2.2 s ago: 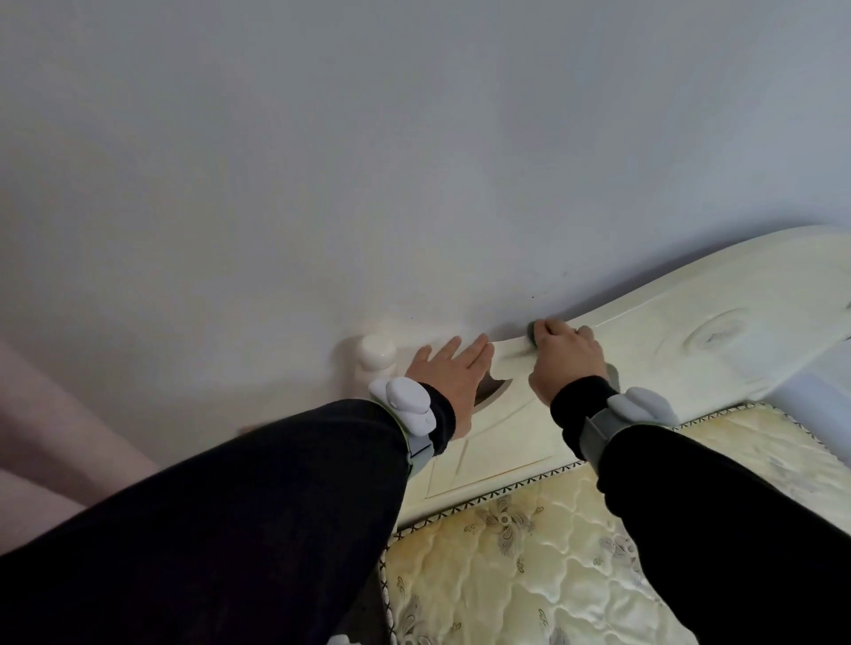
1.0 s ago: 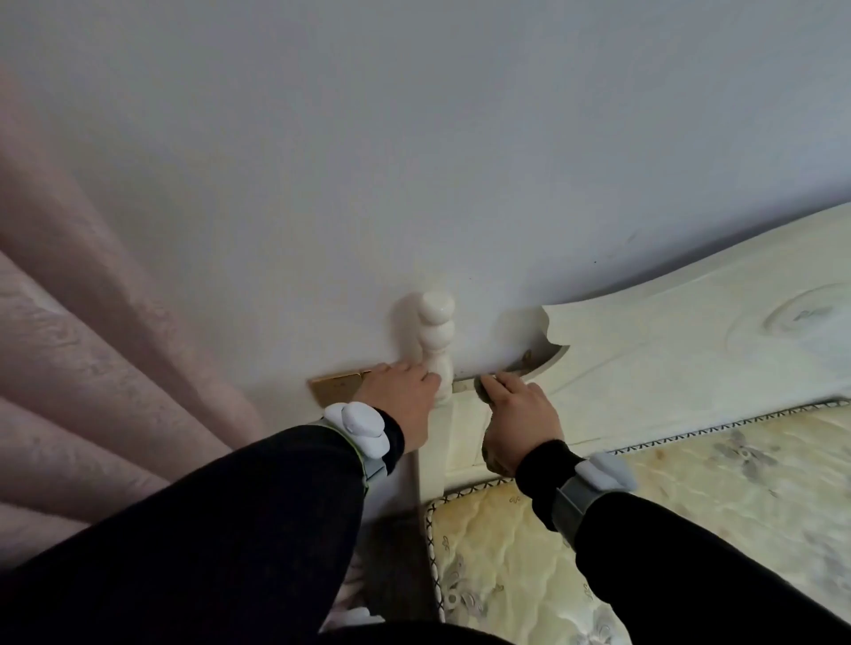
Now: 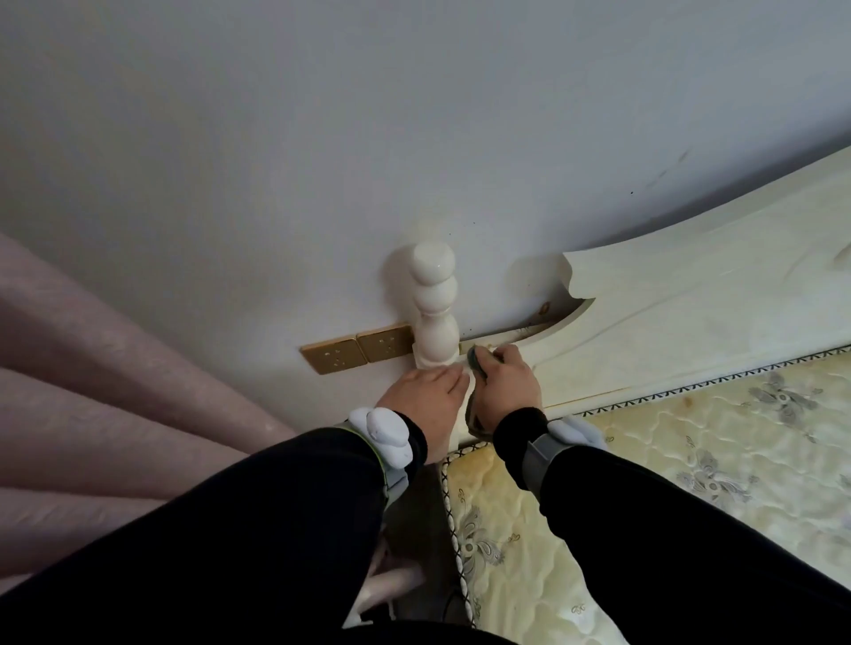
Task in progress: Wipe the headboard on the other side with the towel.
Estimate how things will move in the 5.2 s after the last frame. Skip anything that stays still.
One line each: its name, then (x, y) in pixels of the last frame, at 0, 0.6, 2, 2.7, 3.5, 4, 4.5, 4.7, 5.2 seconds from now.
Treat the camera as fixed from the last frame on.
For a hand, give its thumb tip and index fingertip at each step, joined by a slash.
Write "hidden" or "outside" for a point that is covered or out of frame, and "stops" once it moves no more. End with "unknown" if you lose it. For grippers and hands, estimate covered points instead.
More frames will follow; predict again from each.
gray-green towel: (475, 386) (466, 363) (466, 382) (464, 382) (445, 433) (439, 426) (450, 421) (443, 422) (455, 403)
left hand: (446, 418)/(469, 362) (452, 414)/(460, 386) (435, 406)/(443, 389) (432, 417)/(447, 368) (415, 429)/(422, 372) (402, 438)/(418, 373) (415, 442)/(428, 373) (411, 440)/(428, 375) (438, 415)/(436, 381)
right hand: (476, 375)/(473, 353) (471, 364)/(472, 349) (470, 378)/(472, 361) (469, 381)/(471, 371) (451, 407)/(453, 402) (447, 401)/(453, 389) (455, 401)/(462, 391) (447, 396)/(456, 385) (444, 393)/(457, 387)

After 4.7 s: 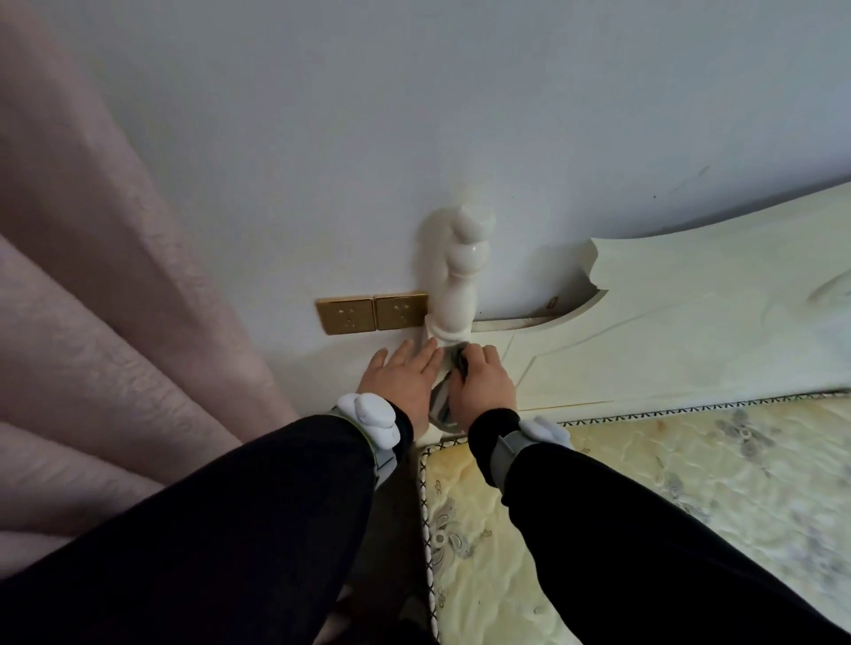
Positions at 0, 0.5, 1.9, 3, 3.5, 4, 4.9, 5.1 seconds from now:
gray-green towel: (447, 391) (459, 376) (486, 398) (481, 463) (495, 464) (526, 437) (578, 344) (563, 367)
left hand: (415, 402)/(440, 343) (443, 384)/(443, 353) (448, 417)/(470, 371) (472, 434)/(472, 429) (495, 434)/(500, 436) (522, 412)/(511, 378) (530, 369)/(551, 320) (529, 372)/(552, 322)
right hand: (455, 366)/(463, 358) (450, 366)/(464, 361) (495, 374)/(496, 365) (487, 438)/(488, 408) (489, 461)/(504, 413) (550, 404)/(563, 388) (602, 319)/(609, 305) (579, 341)/(582, 328)

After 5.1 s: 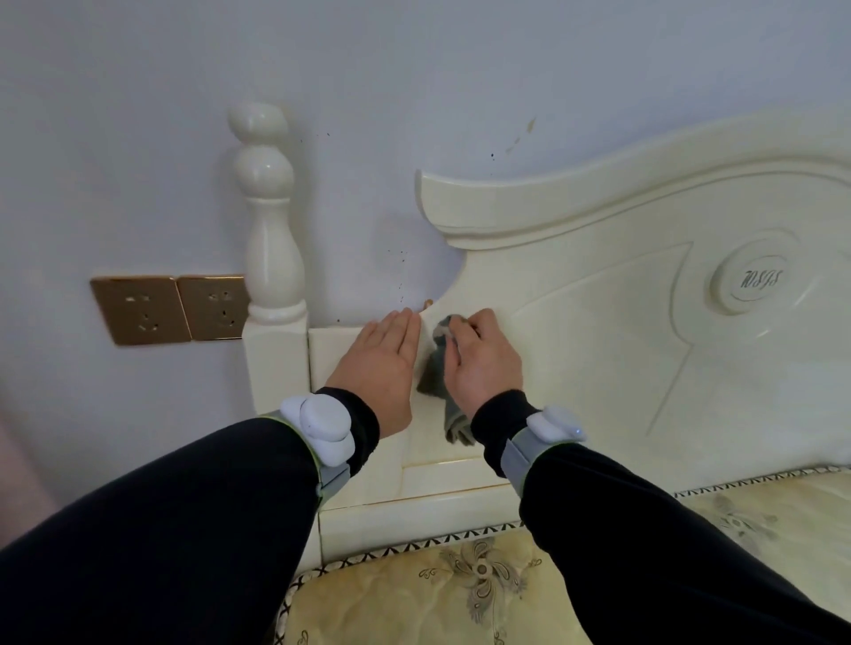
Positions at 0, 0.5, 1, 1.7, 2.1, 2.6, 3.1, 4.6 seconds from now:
gray-green towel: (441, 375) (428, 390) (442, 365) (422, 388) (431, 354) (429, 341) (436, 354) (449, 353)
left hand: (394, 382)/(414, 309) (388, 392)/(409, 314) (415, 384)/(410, 316) (420, 390)/(401, 320) (421, 358)/(402, 308) (419, 358)/(399, 315) (408, 361)/(396, 325) (407, 363)/(398, 322)
right hand: (452, 333)/(456, 321) (441, 350)/(445, 338) (463, 324)/(467, 316) (438, 351)/(443, 340) (446, 322)/(452, 313) (438, 316)/(444, 310) (436, 344)/(440, 327) (470, 312)/(474, 304)

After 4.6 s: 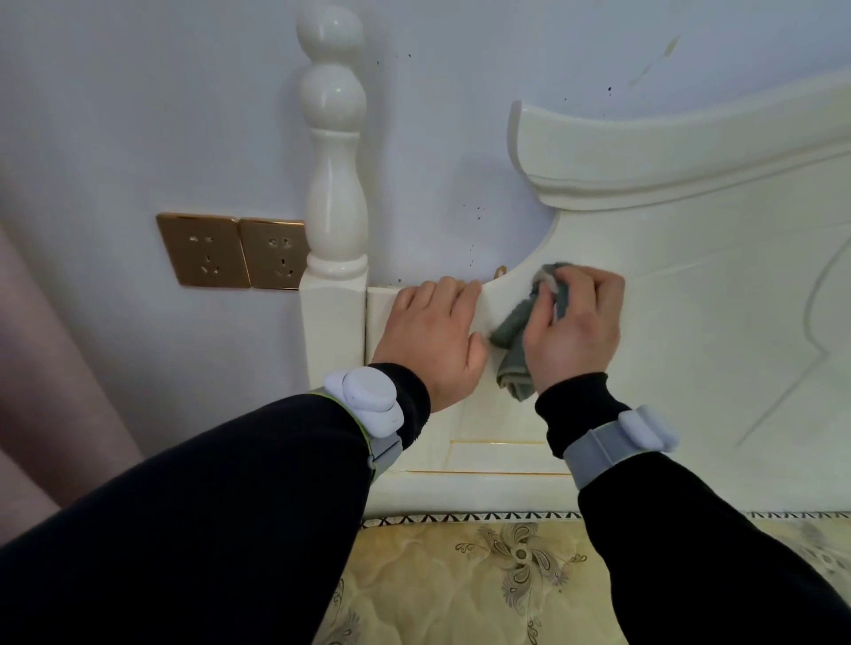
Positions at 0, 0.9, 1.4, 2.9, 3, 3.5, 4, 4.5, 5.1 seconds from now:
gray-green towel: (521, 330) (389, 377) (388, 404) (480, 404) (496, 427) (553, 423) (586, 416) (615, 404) (570, 421)
left hand: (474, 336)/(467, 289) (342, 388)/(371, 318) (328, 405)/(354, 329) (414, 424)/(450, 359) (433, 425)/(470, 360) (482, 426)/(517, 371) (504, 428)/(539, 376) (504, 432)/(542, 382) (529, 426)/(564, 377)
right hand: (553, 286)/(559, 276) (398, 333)/(402, 325) (397, 369)/(398, 355) (494, 369)/(496, 361) (515, 391)/(517, 386) (578, 389)/(581, 387) (615, 379)/(617, 377) (643, 367)/(646, 364) (588, 380)/(589, 379)

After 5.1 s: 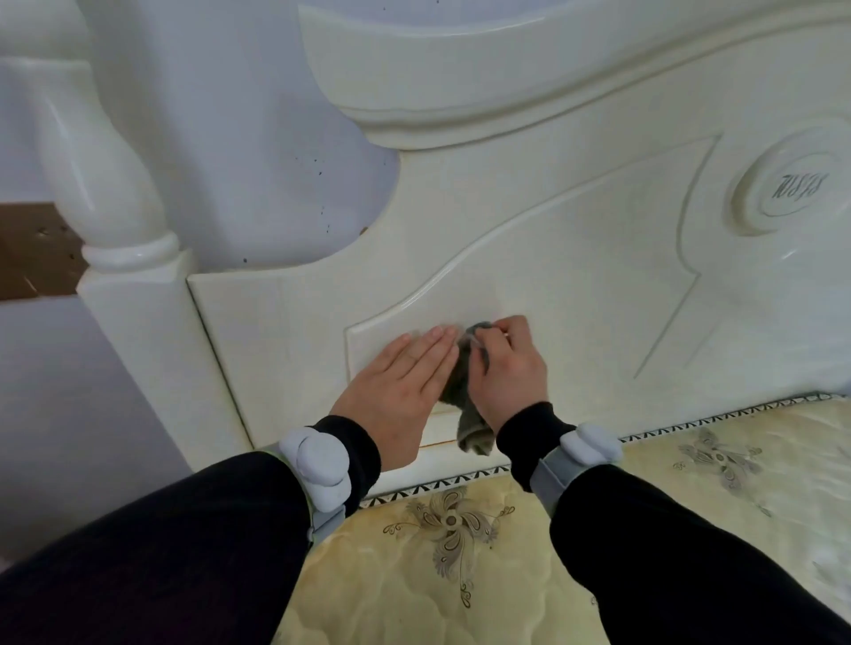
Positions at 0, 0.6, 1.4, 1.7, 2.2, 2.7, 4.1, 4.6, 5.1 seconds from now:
gray-green towel: (465, 387) (507, 356) (508, 413) (523, 398) (501, 408) (451, 437) (346, 439) (342, 423) (289, 409)
left hand: (418, 402)/(451, 342) (405, 399)/(441, 335) (395, 416)/(429, 354) (397, 418)/(430, 357) (377, 417)/(412, 356) (360, 426)/(397, 368) (287, 453)/(319, 380) (259, 454)/(289, 377) (195, 520)/(223, 431)
right hand: (478, 340)/(479, 339) (530, 307)/(535, 303) (527, 374)/(527, 373) (546, 359)/(547, 364) (515, 388)/(516, 388) (464, 409)/(467, 410) (359, 388)/(362, 388) (352, 365)/(355, 363) (299, 359)/(302, 353)

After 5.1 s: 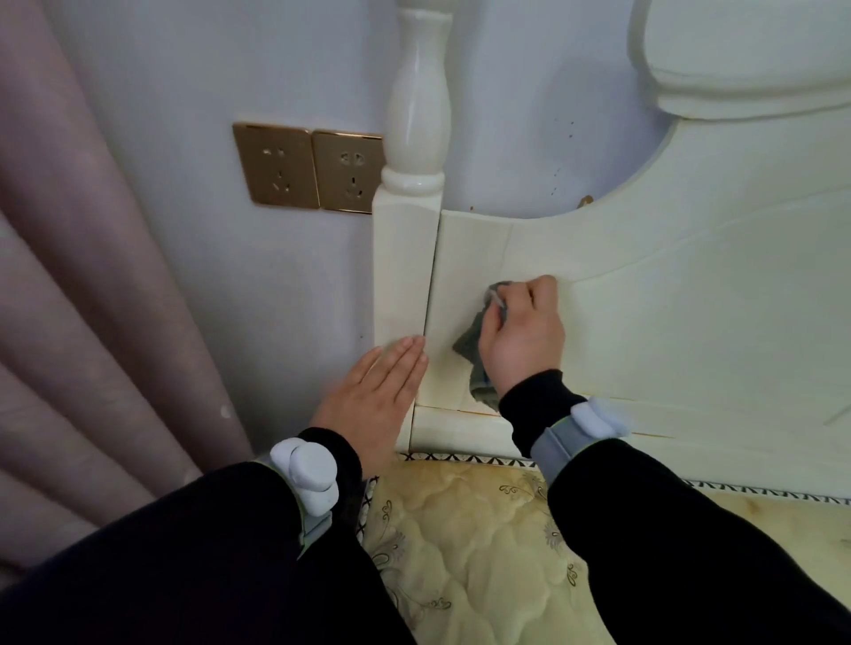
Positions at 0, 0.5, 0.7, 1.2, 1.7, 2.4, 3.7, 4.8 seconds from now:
gray-green towel: (479, 346) (430, 367) (445, 373) (448, 348) (469, 374) (451, 392) (594, 421) (523, 432)
left hand: (388, 414)/(418, 350) (385, 404)/(412, 339) (375, 404)/(406, 340) (370, 392)/(404, 329) (397, 394)/(428, 336) (416, 400)/(445, 347) (457, 404)/(496, 352) (461, 422)/(501, 372)
right hand: (498, 305)/(502, 300) (446, 330)/(448, 319) (457, 328)/(462, 322) (465, 312)/(468, 310) (485, 343)/(488, 340) (472, 358)/(475, 354) (632, 378)/(636, 377) (569, 396)/(570, 404)

